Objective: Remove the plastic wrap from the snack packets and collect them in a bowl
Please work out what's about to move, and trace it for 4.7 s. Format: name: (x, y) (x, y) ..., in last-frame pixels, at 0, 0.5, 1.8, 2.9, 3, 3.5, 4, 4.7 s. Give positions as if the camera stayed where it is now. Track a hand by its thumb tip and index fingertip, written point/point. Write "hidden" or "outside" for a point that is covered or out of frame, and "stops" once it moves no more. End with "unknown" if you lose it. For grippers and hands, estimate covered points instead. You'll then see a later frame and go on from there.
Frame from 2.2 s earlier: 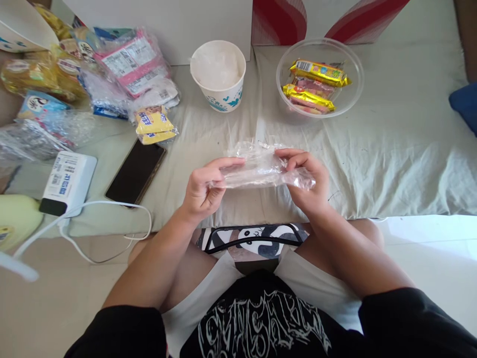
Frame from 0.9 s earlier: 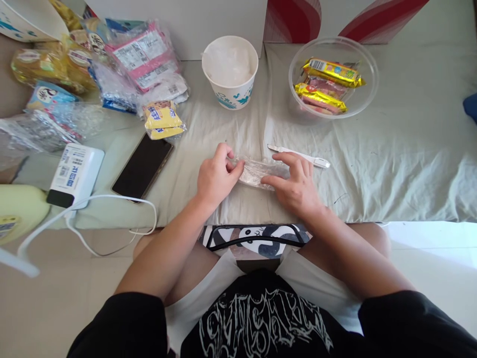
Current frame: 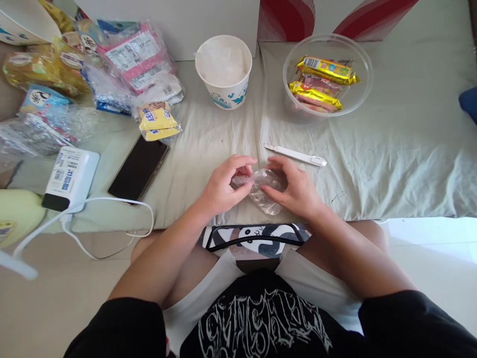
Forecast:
clear plastic wrap: (262, 188) (264, 180) (269, 131) hidden hidden hidden hidden hidden
white paper cup with teal pattern: (224, 72) (224, 72) (224, 72) (224, 72) (224, 72) (224, 72) (395, 78) outside
left hand: (250, 181)/(253, 160) (262, 180)/(257, 175) (231, 162)/(230, 145) (230, 160)/(234, 152) (231, 161)/(234, 152) (222, 162)/(225, 154) (305, 163)/(314, 165) (379, 129)/(381, 124)
right hand: (263, 185)/(264, 170) (266, 178)/(269, 181) (267, 125)/(276, 123) (224, 102)/(222, 98) (230, 97)/(226, 99) (224, 102)/(221, 85) (415, 112)/(381, 118) (407, 58)/(417, 32)

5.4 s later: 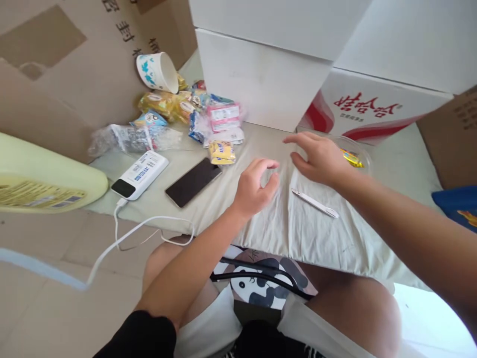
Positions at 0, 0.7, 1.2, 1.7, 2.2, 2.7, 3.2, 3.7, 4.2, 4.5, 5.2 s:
white paper cup with teal pattern: (157, 73) (154, 85) (279, 142) (285, 144) stops
bundle of yellow snack packets: (221, 152) (221, 152) (221, 152) (228, 150) (270, 190) (286, 197) (279, 185) (276, 183) (287, 195) (285, 196) (293, 200)
white utility knife: (315, 204) (315, 204) (315, 204) (315, 204) (311, 193) (300, 201) (292, 199) (289, 194) (311, 192) (320, 197) (320, 197)
left hand: (275, 177)/(279, 173) (240, 179)/(242, 179) (233, 163)/(235, 147) (232, 159)/(233, 144) (269, 173)/(268, 174) (298, 202)/(283, 192) (279, 184)/(273, 177) (275, 179)/(267, 174) (285, 194)/(278, 183) (277, 201)/(284, 183) (252, 183)/(254, 174)
right hand: (293, 153)/(280, 143) (150, 96)/(153, 91) (273, 155)/(263, 147) (314, 213)/(308, 206) (315, 199)/(312, 196) (291, 201)/(297, 198) (294, 203)/(290, 196) (295, 201)/(288, 195) (316, 198)/(311, 192) (300, 212)/(295, 195) (344, 210)/(333, 206)

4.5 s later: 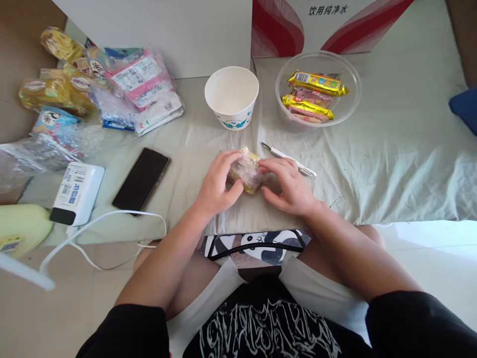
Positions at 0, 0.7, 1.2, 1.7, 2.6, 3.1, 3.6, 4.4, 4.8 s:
bundle of yellow snack packets: (247, 171) (261, 171) (259, 179) (258, 179) (250, 185) (272, 182) (348, 71) (314, 96) (314, 95)
clear plastic wrap: hidden (226, 167) (231, 180) (225, 186) (238, 204) (243, 191) (245, 190) (225, 176) (229, 186)
left hand: (239, 179)/(242, 155) (209, 165)/(207, 154) (223, 165)/(223, 174) (213, 152)/(209, 164) (240, 174)/(236, 182) (226, 158)/(220, 162) (225, 158)/(222, 164) (227, 159)/(225, 167) (234, 191)/(237, 193)
right hand: (269, 185)/(255, 167) (324, 165)/(310, 165) (306, 163)/(298, 164) (271, 189)/(262, 186) (264, 191)/(241, 175) (271, 189)/(267, 158) (313, 97)/(343, 43) (310, 105)/(317, 88) (256, 182)/(236, 140)

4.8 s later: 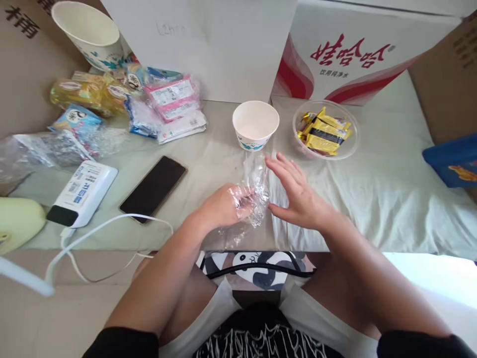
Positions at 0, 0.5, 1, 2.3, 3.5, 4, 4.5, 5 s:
clear plastic wrap: (246, 202) (251, 210) (239, 207) (250, 195) (254, 199) (254, 202) (253, 237) (269, 184)
left hand: (251, 207)/(253, 209) (238, 178)/(234, 181) (226, 173)/(221, 158) (214, 191)/(207, 193) (220, 184)/(224, 172) (221, 178)/(220, 170) (249, 204)/(249, 193) (268, 202)/(266, 187)
right hand: (274, 201)/(266, 163) (288, 217)/(300, 220) (279, 234)/(275, 222) (297, 199)/(292, 203) (292, 186)/(282, 175) (290, 187)/(281, 180) (269, 232)/(261, 199) (277, 195)/(286, 194)

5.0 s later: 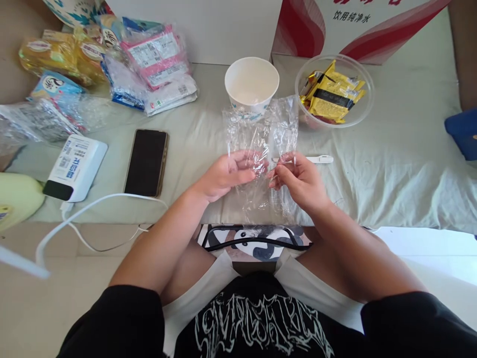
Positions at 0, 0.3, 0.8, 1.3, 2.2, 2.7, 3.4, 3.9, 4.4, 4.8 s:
clear plastic wrap: (261, 154) (260, 167) (260, 188) (260, 176) (266, 166) (265, 178) (271, 161) (275, 165) (272, 165) (286, 150)
left hand: (258, 171)/(259, 160) (253, 172)/(253, 160) (244, 158)/(239, 160) (236, 155)/(240, 137) (253, 167)/(250, 164) (245, 163)/(235, 162) (248, 167)/(238, 144) (272, 179)/(271, 154) (266, 169)/(268, 166) (253, 164)/(251, 157)
right hand: (269, 165)/(280, 166) (275, 158)/(281, 167) (291, 162)/(283, 154) (276, 165)/(284, 143) (273, 170)/(276, 169) (292, 170)/(292, 172) (290, 160)/(290, 155) (266, 182)/(276, 185) (268, 171)/(280, 153) (285, 152)/(300, 150)

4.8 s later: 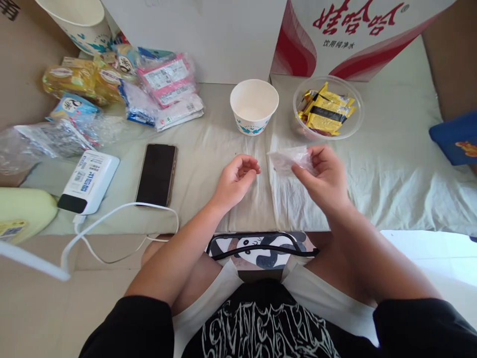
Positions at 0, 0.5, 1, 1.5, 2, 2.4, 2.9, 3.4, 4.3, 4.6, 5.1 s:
white utility knife: (306, 168) (306, 168) (306, 168) (306, 168) (306, 168) (306, 168) (306, 168) (293, 167) (284, 175) (284, 176) (282, 181)
plastic-wrapped white snack packets: (180, 112) (180, 112) (180, 112) (175, 114) (217, 117) (257, 164) (264, 171) (253, 169) (267, 183) (265, 182) (262, 175)
left hand: (258, 174)/(256, 167) (249, 175)/(248, 175) (246, 176)/(246, 177) (245, 175)/(244, 179) (248, 179)/(246, 176) (259, 171)/(256, 162) (278, 203)/(272, 180) (268, 196)/(253, 161) (270, 222)/(262, 158) (269, 201)/(260, 158) (263, 183)/(265, 176)
right hand: (289, 162)/(302, 160) (253, 109)/(255, 105) (209, 101)/(203, 95) (185, 103)/(183, 104) (228, 109)/(235, 83) (275, 191)/(285, 170) (268, 190)/(282, 186) (305, 174)/(297, 165) (278, 179)/(273, 177) (277, 178)/(273, 178) (278, 184)/(271, 181)

